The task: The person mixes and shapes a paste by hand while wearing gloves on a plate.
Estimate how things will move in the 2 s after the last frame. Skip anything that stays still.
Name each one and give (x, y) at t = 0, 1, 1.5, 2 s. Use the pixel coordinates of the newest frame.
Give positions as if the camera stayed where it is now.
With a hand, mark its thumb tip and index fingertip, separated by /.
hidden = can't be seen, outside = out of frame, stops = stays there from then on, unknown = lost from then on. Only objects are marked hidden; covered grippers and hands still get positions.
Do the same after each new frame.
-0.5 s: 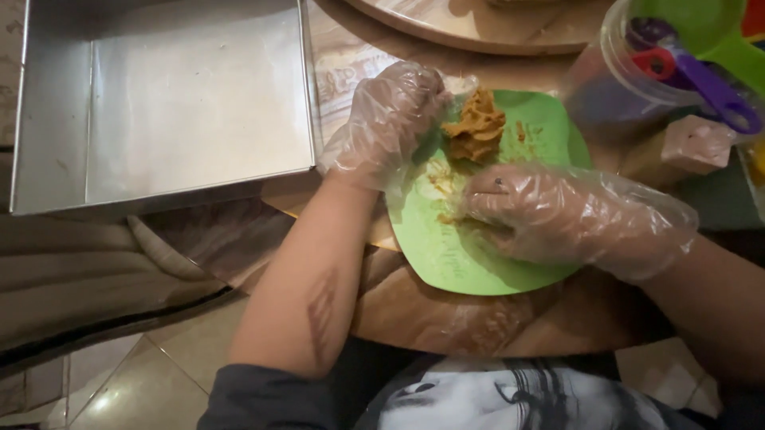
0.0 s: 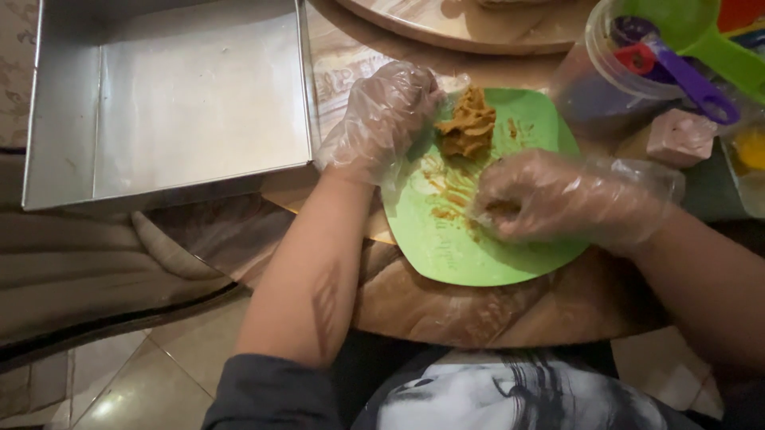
right hand: (491, 216)/(482, 223) (466, 177)/(445, 181) (464, 200)/(463, 194) (478, 203)/(482, 207)

